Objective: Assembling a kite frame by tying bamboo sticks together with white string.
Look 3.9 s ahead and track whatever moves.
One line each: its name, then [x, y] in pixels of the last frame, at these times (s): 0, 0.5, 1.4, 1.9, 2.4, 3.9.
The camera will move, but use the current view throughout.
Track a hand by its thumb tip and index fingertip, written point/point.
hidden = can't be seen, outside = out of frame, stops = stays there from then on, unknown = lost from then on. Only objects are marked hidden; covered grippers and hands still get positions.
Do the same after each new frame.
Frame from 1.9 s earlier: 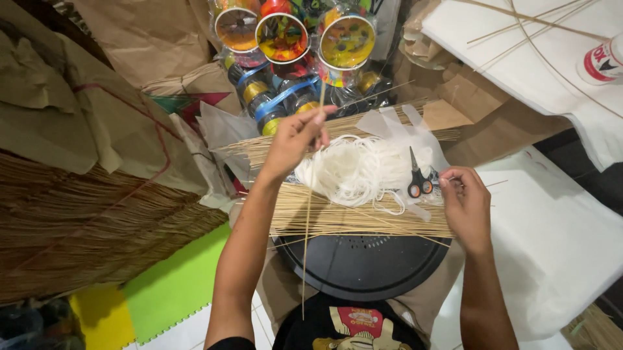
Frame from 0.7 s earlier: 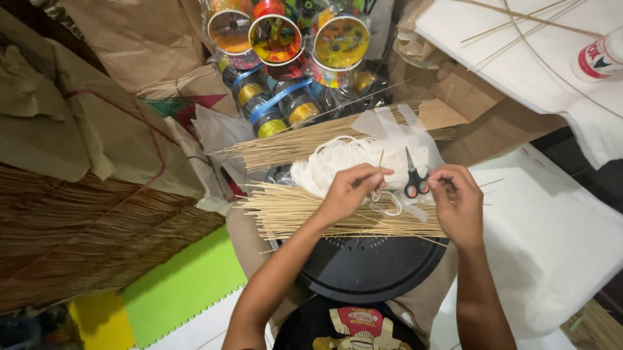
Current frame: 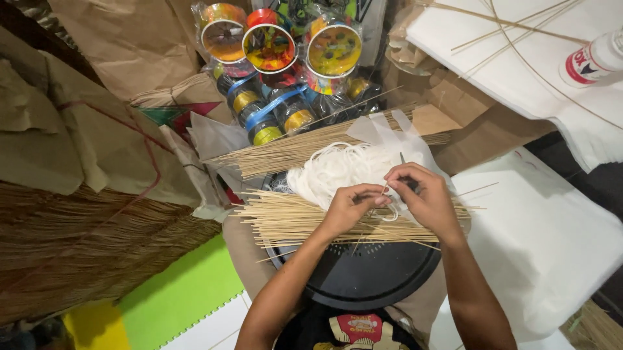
left hand: [383, 200]/[388, 187] [377, 199]/[378, 190] [377, 194]/[376, 187] [378, 206]/[377, 195] [376, 198]/[375, 189] [376, 197]/[375, 189]
right hand: [389, 181]/[389, 183] [418, 173]/[417, 172] [399, 187]/[398, 184] [386, 175]/[385, 175] [388, 188]/[387, 188] [377, 188]/[373, 186]

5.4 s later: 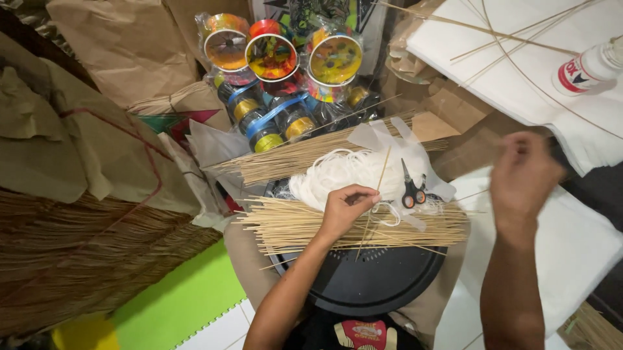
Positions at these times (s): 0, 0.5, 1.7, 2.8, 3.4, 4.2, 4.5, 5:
thin bamboo stick: [374, 202] [374, 202] [380, 201] [384, 201] [389, 205] [397, 206] stops
left hand: [377, 199]/[378, 195] [378, 199]/[379, 194] [386, 197]/[383, 190] [388, 195]/[389, 184] [389, 184]/[389, 180] [398, 190]/[386, 173] [401, 195]/[384, 175] [402, 197]/[389, 179]
right hand: [516, 144]/[509, 140] [450, 163]/[448, 161] [392, 185]/[394, 181] [389, 193]/[392, 187] [395, 197]/[397, 193] [403, 199]/[405, 196] [404, 197]/[406, 193] [407, 195]/[408, 192]

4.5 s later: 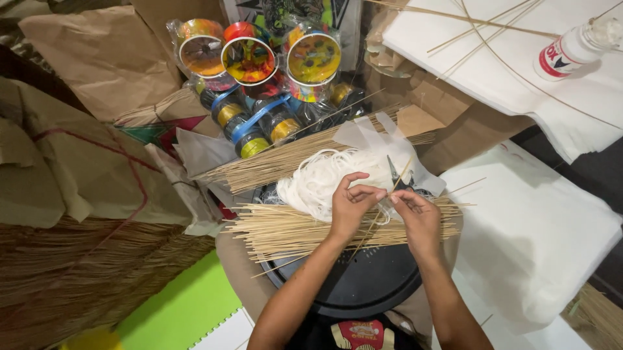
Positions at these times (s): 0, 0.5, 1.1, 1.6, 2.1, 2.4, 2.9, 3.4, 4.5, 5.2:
left hand: [386, 196]/[369, 175] [388, 197]/[375, 179] [386, 199]/[374, 183] [385, 196]/[374, 181] [380, 195]/[371, 182] [375, 197]/[367, 184] [375, 197]/[368, 185] [374, 197]/[366, 184] [370, 195]/[362, 181] [371, 191]/[368, 180]
right hand: [390, 197]/[392, 193] [393, 195]/[394, 192] [393, 196]/[394, 195] [394, 193]/[394, 193] [390, 194]/[389, 193] [388, 195]/[387, 194] [382, 199]/[382, 197] [380, 198]/[380, 194] [376, 200]/[377, 192] [373, 197]/[370, 190]

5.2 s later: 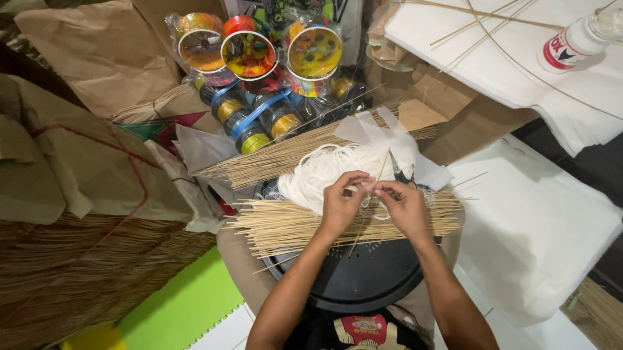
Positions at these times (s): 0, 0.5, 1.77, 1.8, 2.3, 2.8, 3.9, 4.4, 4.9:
left hand: [372, 186]/[369, 176] [373, 193]/[381, 187] [376, 195]/[381, 183] stops
right hand: [373, 192]/[371, 186] [381, 191]/[380, 184] [384, 190]/[384, 187] [384, 190]/[384, 187] [383, 188]/[383, 184] [387, 189]/[386, 186] [386, 184]/[388, 186] stops

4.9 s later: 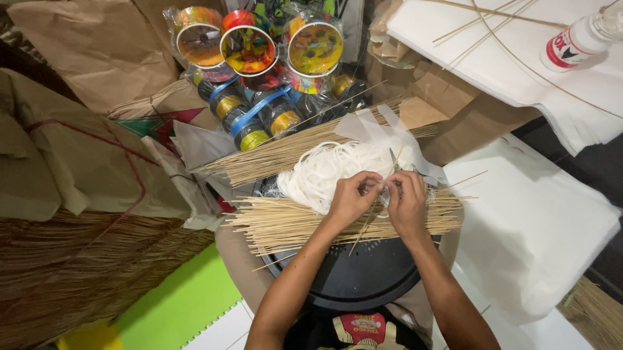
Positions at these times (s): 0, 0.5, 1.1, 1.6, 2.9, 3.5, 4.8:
left hand: [380, 187]/[383, 178] [378, 182]/[383, 179] [378, 186]/[386, 178] [380, 183]/[386, 181] [375, 184]/[378, 181] [373, 186]/[376, 183] [368, 186]/[370, 183]

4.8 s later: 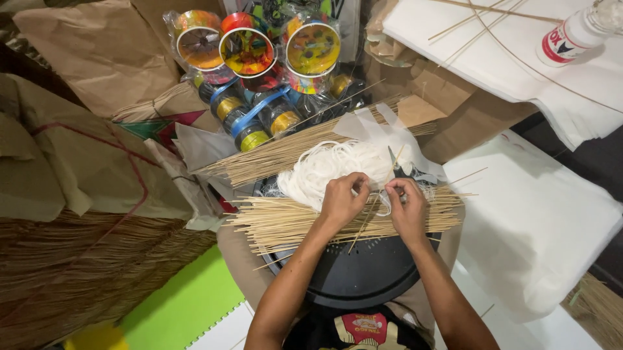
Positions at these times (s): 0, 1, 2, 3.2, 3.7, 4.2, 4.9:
thin bamboo stick: [377, 199] [375, 199] [374, 199] [374, 201] [369, 199] [367, 193] [365, 193]
left hand: [366, 184]/[368, 182] [373, 181]/[377, 177] [374, 186]/[375, 185] [377, 191]/[379, 192] [369, 186]/[373, 189] [366, 182]/[368, 184] [365, 181]/[366, 186]
right hand: [389, 185]/[388, 187] [385, 185]/[385, 186] [386, 185]/[385, 183] [401, 175]/[399, 172] [465, 148]/[459, 137] [473, 134]/[489, 120] [466, 128]/[468, 101]

